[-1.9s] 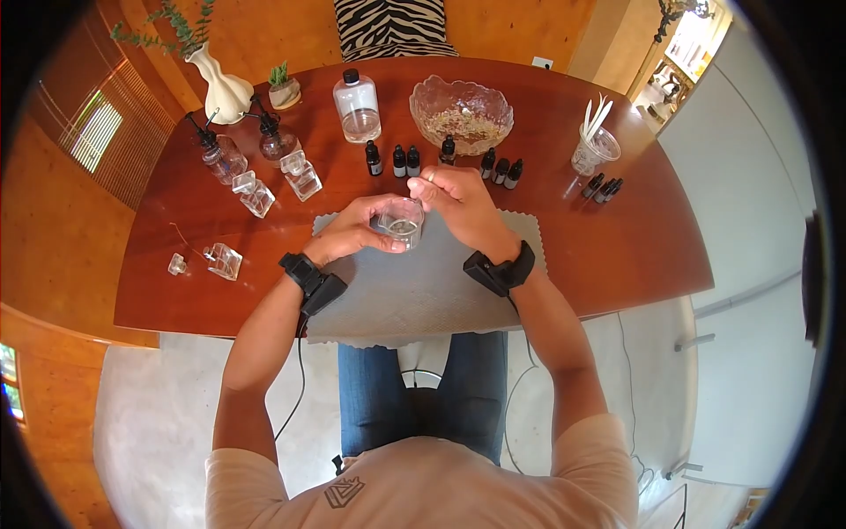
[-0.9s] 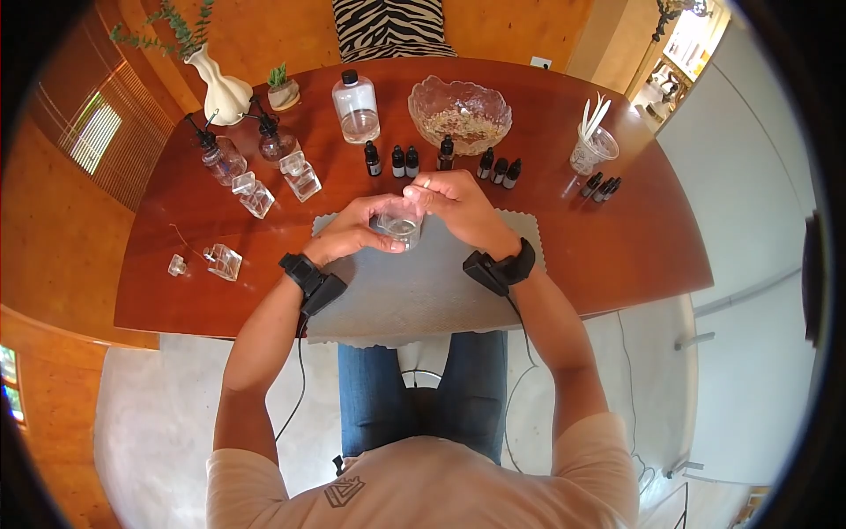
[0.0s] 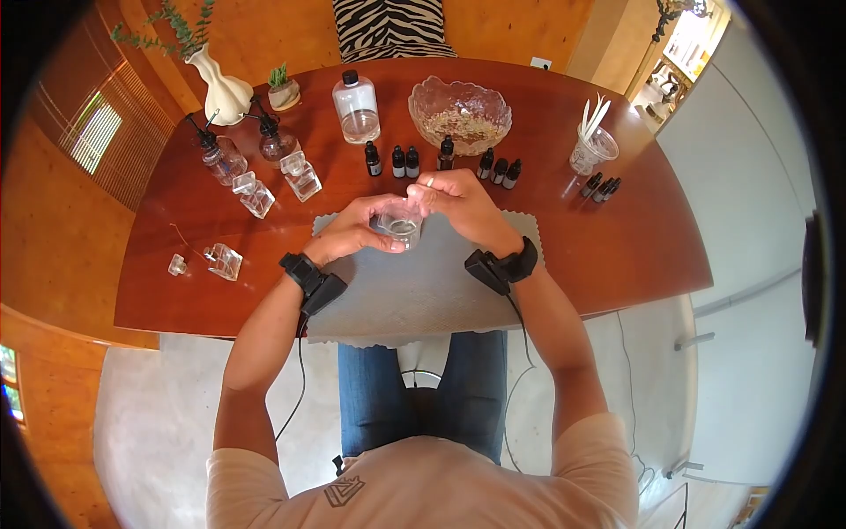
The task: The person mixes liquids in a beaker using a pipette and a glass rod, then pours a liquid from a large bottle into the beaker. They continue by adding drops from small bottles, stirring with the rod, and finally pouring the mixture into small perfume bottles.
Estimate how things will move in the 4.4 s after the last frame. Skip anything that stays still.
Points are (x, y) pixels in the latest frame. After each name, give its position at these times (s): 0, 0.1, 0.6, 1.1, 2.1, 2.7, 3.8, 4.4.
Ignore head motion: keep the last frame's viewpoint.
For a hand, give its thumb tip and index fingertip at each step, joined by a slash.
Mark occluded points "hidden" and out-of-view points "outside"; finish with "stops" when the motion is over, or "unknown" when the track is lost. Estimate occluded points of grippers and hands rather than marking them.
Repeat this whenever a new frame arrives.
small glass beaker: (398, 225) (398, 224) (398, 225) (398, 224) (398, 225) (395, 228) (379, 236) (391, 223)
glass stirring rod: (415, 201) (416, 200) (417, 201) (419, 199) (423, 200) (420, 203) (637, 131) (620, 124)
left hand: (403, 250)/(416, 211) (402, 249)/(415, 212) (403, 250)/(415, 212) (402, 250)/(414, 210) (403, 251)/(415, 209) (348, 190)/(356, 160) (394, 249)/(403, 203) (401, 248)/(408, 205)
right hand: (412, 191)/(419, 206) (413, 191)/(418, 206) (414, 191)/(414, 208) (417, 188)/(419, 204) (422, 179)/(420, 201) (445, 159)/(432, 183) (677, 141)/(665, 136) (627, 108)/(622, 110)

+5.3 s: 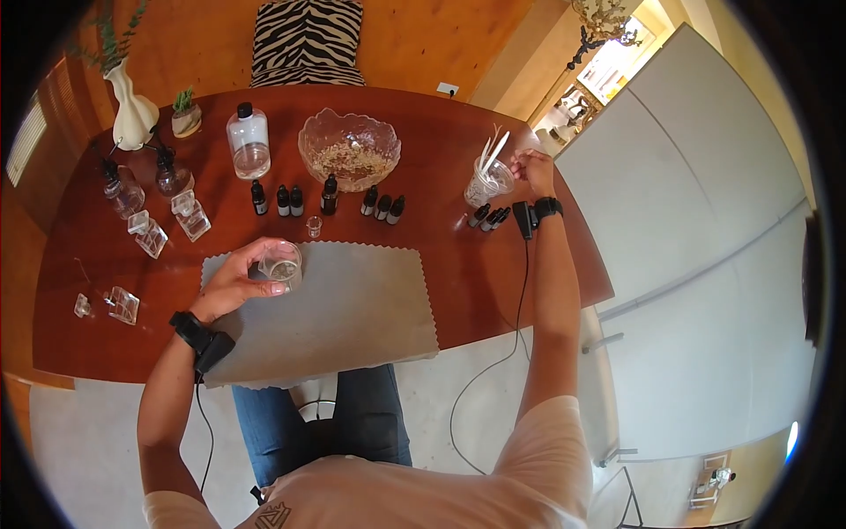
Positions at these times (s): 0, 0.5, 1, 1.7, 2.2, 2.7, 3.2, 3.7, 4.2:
small glass beaker: (280, 267) (282, 267) (298, 258) (285, 270) stops
clear perfume cap with spray tube: (139, 222) (139, 222) (139, 222) (139, 222) (139, 222) (139, 222) (141, 220) (133, 162) (384, 260)
left hand: (286, 293)/(290, 250) (285, 293)/(290, 248) (263, 296)/(284, 235) (239, 335)/(228, 293) (193, 356)/(158, 316) (149, 257)/(119, 246) (152, 241)/(144, 231) (150, 245)/(143, 234) (155, 238)/(147, 225)
right hand: (518, 151)/(514, 158) (528, 148)/(520, 150) (361, 324)/(351, 328) (268, 378)/(265, 357) (234, 343)/(227, 336) (126, 242)/(124, 232) (141, 232)/(137, 219) (118, 175)/(119, 164) (370, 258)/(370, 263)

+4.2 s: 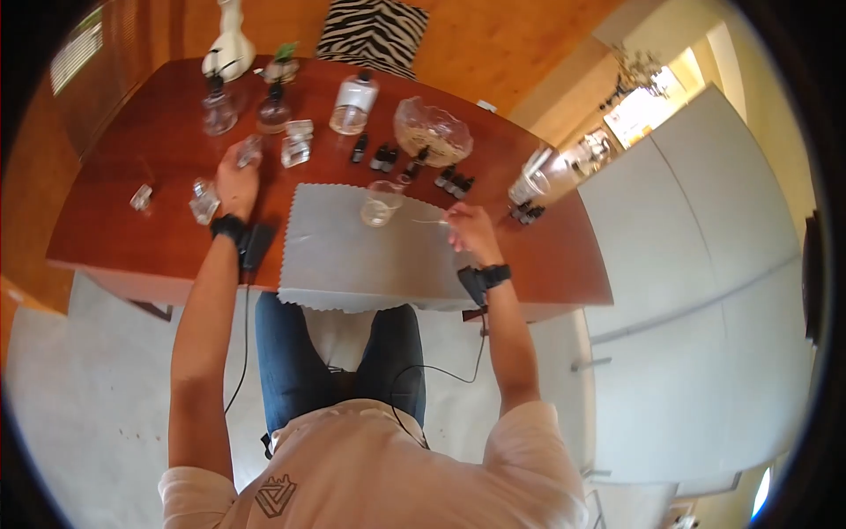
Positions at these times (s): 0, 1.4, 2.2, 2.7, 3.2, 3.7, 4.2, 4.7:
clear plastic pipette: hidden hidden hidden hidden (540, 173) (543, 171) (516, 157) (463, 153)
left hand: (255, 152)/(247, 140) (250, 161)/(249, 144) (248, 163)/(248, 146) (251, 163)/(250, 145) (251, 163)/(250, 145) (250, 163)/(250, 145) (253, 162)/(250, 140) (264, 150)/(233, 113)
right hand: (449, 215)/(445, 220) (536, 174)/(539, 172) (541, 179)/(539, 177) (537, 185)/(533, 179) (541, 175)/(540, 180) (549, 167)/(541, 164) (515, 126)/(508, 123) (463, 112)/(455, 102)

